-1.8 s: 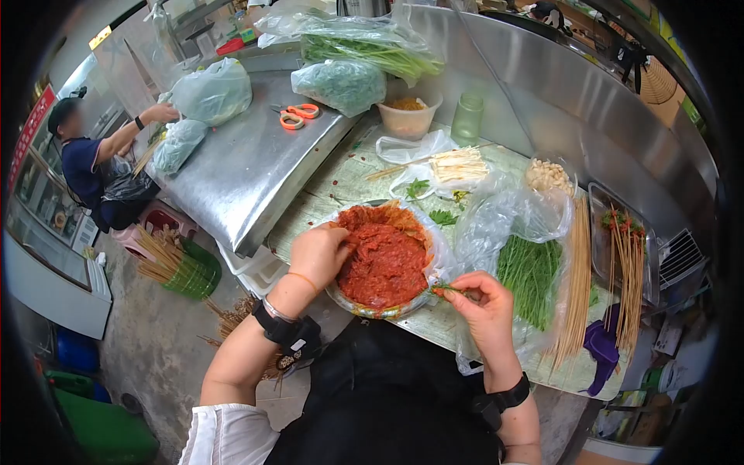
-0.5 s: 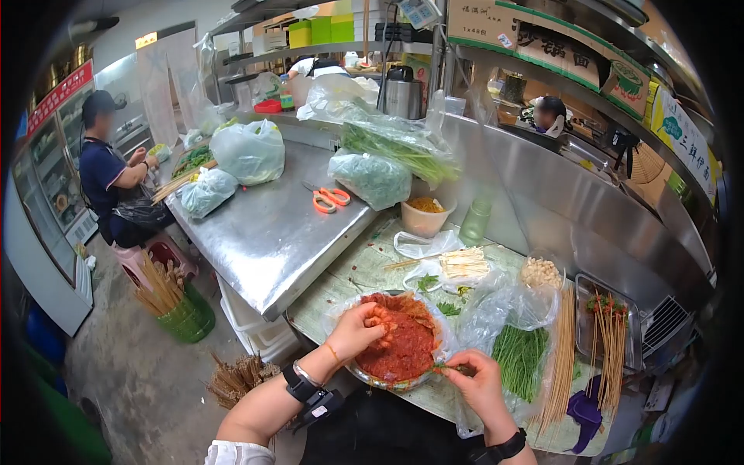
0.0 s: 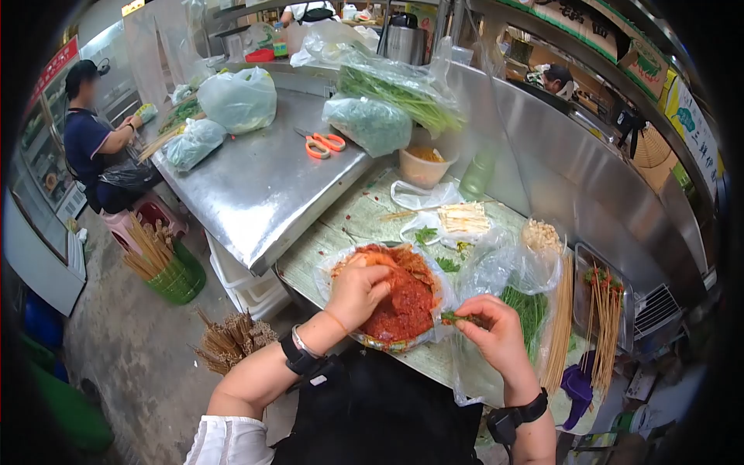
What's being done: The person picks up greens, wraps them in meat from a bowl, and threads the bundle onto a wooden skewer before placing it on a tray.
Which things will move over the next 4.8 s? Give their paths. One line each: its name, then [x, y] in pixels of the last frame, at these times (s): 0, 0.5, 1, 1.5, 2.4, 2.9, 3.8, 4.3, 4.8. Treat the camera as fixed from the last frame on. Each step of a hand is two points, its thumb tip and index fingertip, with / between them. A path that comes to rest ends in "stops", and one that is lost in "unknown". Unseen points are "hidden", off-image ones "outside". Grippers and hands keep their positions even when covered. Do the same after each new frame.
green herb sprig: [460, 319] [460, 322] [474, 323] [442, 319] [418, 301] [411, 295] [414, 291] [421, 306] [427, 307]
red marinated meat slice: [379, 274] [389, 283] [401, 293] [399, 288] [403, 302] [395, 297] [398, 294] [406, 306] [413, 311]
pair of wooden skewers: hidden hidden hidden hidden hidden [574, 309] [507, 333] [508, 297] [528, 296]
left hand: [389, 278]/[388, 271] [391, 291]/[392, 285] [405, 295]/[404, 291] [402, 284]/[418, 292] [400, 307]/[412, 297] [395, 300]/[404, 289] [398, 300]/[409, 284] [406, 317]/[419, 305] [403, 312]/[418, 296]
right hand: [461, 325]/[462, 317] [464, 329]/[463, 321] [472, 329]/[474, 321] [452, 325]/[454, 317] [557, 321]/[564, 322] [573, 313]/[574, 320] [481, 319]/[463, 321] [497, 286]/[481, 292] [499, 287]/[483, 296]

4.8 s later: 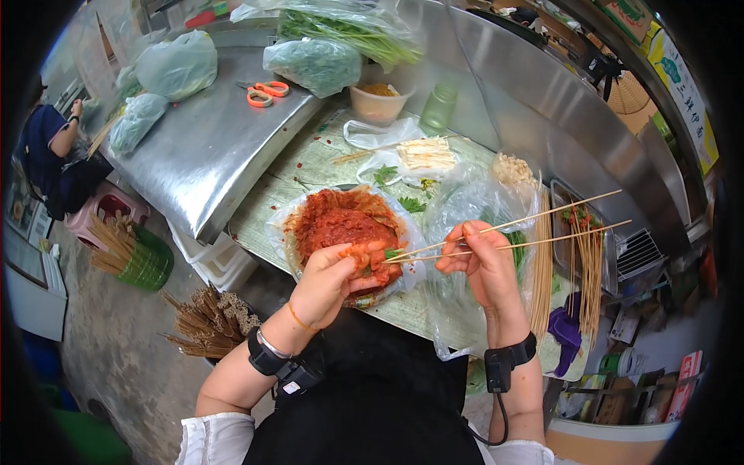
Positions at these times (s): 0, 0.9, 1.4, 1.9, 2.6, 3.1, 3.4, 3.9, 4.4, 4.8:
green herb sprig: [389, 255] [369, 229] [364, 230] [347, 210] hidden hidden hidden hidden hidden hidden
red marinated meat slice: [374, 260] [356, 241] [350, 243] [333, 223] hidden hidden hidden hidden hidden hidden
pair of wooden skewers: [507, 236] [502, 315] [433, 347] [428, 325] [598, 258] hidden hidden hidden hidden hidden
green herb sprig: hidden hidden hidden hidden hidden hidden hidden [504, 269] [555, 264] [488, 256]
left hand: [362, 263]/[378, 243] [347, 244]/[358, 226] [346, 243]/[353, 227] [329, 230]/[334, 214] [320, 222]/[317, 191] [326, 226]/[327, 201] [326, 238]/[332, 216] [315, 236]/[323, 218] [330, 239]/[336, 220] [330, 245]/[337, 226]
right hand: [471, 227]/[454, 237] [450, 279]/[432, 279] [388, 295]/[390, 289] [386, 288]/[386, 279] [611, 266]/[607, 258] [527, 268]/[524, 267] [481, 258]/[493, 265] [509, 258]/[507, 259] [553, 276]/[543, 269] [497, 245]/[485, 236]

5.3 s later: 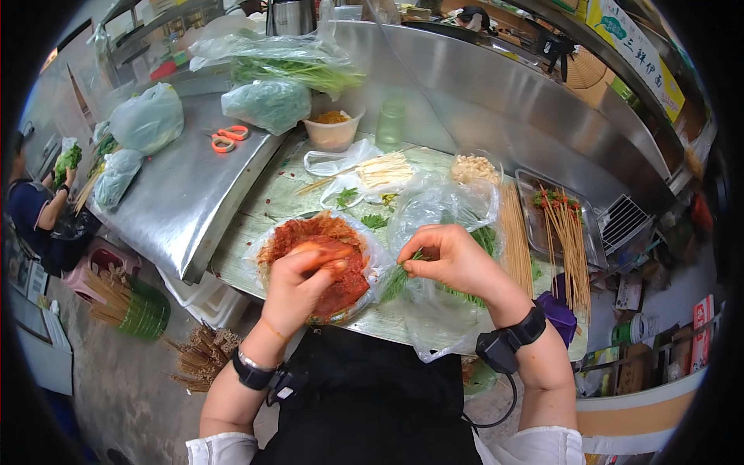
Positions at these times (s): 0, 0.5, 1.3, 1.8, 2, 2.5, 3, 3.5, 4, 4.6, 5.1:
green herb sprig: [402, 272] [371, 268] [349, 299] [383, 288] [384, 289] [380, 293] [378, 296] [381, 291] [333, 267] [334, 260] [333, 260]
red marinated meat slice: hidden hidden hidden hidden hidden [288, 251] [294, 248] [293, 241] [320, 257] [314, 266] [313, 268]
left hand: [339, 270]/[344, 254] [360, 284]/[366, 273] [339, 310]/[340, 299] [293, 271]/[297, 259] [295, 268]/[299, 257] [285, 249]/[296, 239] [297, 251]/[305, 239] [302, 244]/[310, 240] [325, 251]/[340, 254] [316, 267]/[321, 256] [316, 267]/[319, 258]
right hand: [406, 267]/[404, 262] [378, 266]/[378, 261] [362, 297]/[362, 289] [393, 293]/[397, 285] [395, 294]/[398, 287] [391, 297]/[394, 291] [386, 301]/[389, 295] [391, 294]/[392, 286] [349, 266]/[350, 258] [511, 236]/[515, 234] [521, 254]/[524, 259]

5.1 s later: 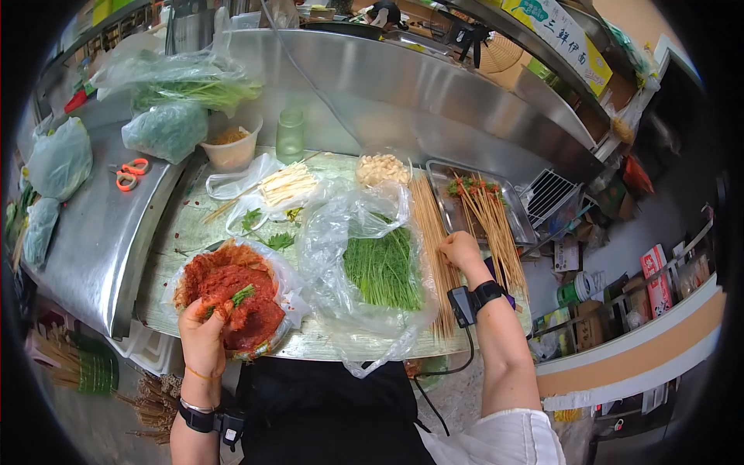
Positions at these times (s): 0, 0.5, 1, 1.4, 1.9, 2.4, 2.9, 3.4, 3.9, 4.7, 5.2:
green herb sprig: [241, 295] [234, 274] [237, 295] [243, 299] [248, 300] [218, 288] [216, 284] [225, 286] [460, 152] hidden hidden
red marinated meat slice: [223, 307] [226, 291] [224, 307] [226, 308] [234, 311] [210, 303] [213, 302] [221, 304] [447, 155] hidden hidden
pair of wooden skewers: [442, 250] [375, 256] [341, 303] [336, 269] [348, 262] [345, 297] [338, 368] [330, 368] [498, 228] hidden hidden
left hand: [225, 305]/[226, 295] [222, 294]/[222, 277] [225, 309]/[226, 292] [228, 319]/[230, 299] [227, 317]/[237, 302] [204, 307]/[212, 290] [207, 306]/[211, 288] [215, 310]/[218, 293] [184, 295]/[180, 264] [201, 300]/[199, 276] [192, 308]/[193, 288]
right hand: [441, 247]/[446, 252] [383, 253]/[376, 253] [309, 300]/[293, 314] [327, 254]/[311, 266] [316, 254]/[303, 270] [321, 277]/[304, 288] [280, 337]/[272, 334] [244, 328]/[239, 321] [508, 227]/[496, 212] [395, 255]/[394, 257] [407, 249]/[407, 259]

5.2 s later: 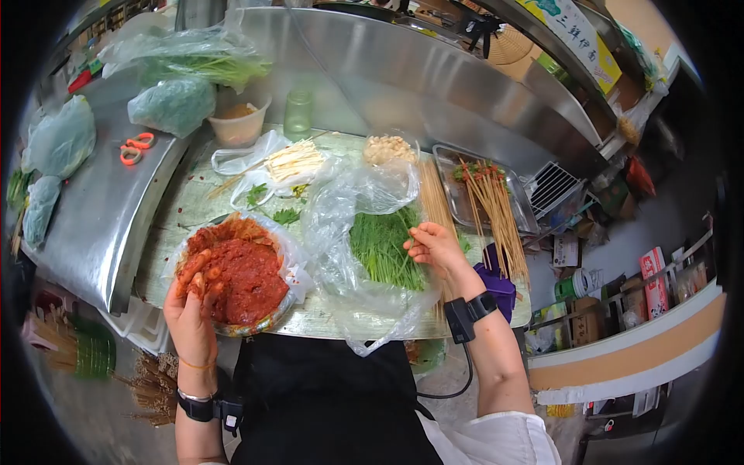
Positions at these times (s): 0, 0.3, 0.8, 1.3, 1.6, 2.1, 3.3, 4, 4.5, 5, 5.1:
green herb sprig: hidden hidden [418, 234] [402, 237] [305, 274] [284, 286] [304, 281] [309, 287] [307, 292] stops
red marinated meat slice: hidden hidden hidden hidden hidden hidden hidden [220, 247] [213, 262] stops
left hand: [195, 279]/[197, 259] [203, 282]/[204, 260] [197, 279]/[198, 259] [233, 285]/[228, 268] [288, 279]/[293, 259] [286, 306]/[290, 299] [189, 282]/[187, 270] [218, 252]/[216, 250] [212, 261]/[229, 258] [218, 266]/[228, 260] [219, 265]/[229, 258]
right hand: [413, 228]/[413, 238] [371, 244]/[381, 249] [417, 232]/[417, 235] [400, 243]/[393, 248] [318, 280]/[316, 272] [286, 288]/[285, 280] [315, 282]/[318, 274] [321, 288]/[321, 280] stops

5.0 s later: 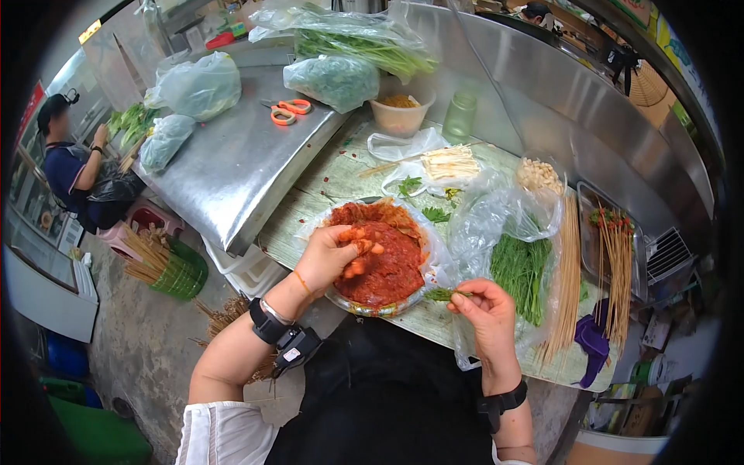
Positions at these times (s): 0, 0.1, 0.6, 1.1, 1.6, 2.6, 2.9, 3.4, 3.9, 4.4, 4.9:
green herb sprig: [445, 295] [445, 296] [438, 285] [401, 270] [400, 257] [394, 235] [392, 245] [399, 265] [401, 269] [385, 246] [380, 242]
red marinated meat slice: [358, 242] [360, 242] [371, 243] [385, 266] [379, 264] [380, 250] [375, 255] [379, 269] [382, 273] [372, 259] [369, 257]
pair of wooden skewers: hidden hidden hidden hidden hidden [506, 269] [487, 298] [503, 265] [518, 271] [509, 309] [482, 352]
left hand: [364, 244]/[374, 241] [366, 244]/[376, 240] [375, 242]/[374, 242] [390, 272]/[401, 261] [376, 267]/[384, 257] [374, 253]/[379, 238] [372, 258]/[378, 241] [375, 275]/[387, 261] [377, 274]/[387, 266] [360, 259]/[370, 245] [362, 261]/[368, 248]
right hand: [457, 297]/[461, 291] [456, 298]/[460, 291] [450, 291]/[452, 283] [412, 273]/[413, 263] [570, 261]/[573, 259] [546, 260]/[540, 257] [469, 287]/[457, 285] [498, 246]/[476, 257] [497, 249]/[475, 262] [491, 281]/[465, 284] [432, 310]/[427, 306]

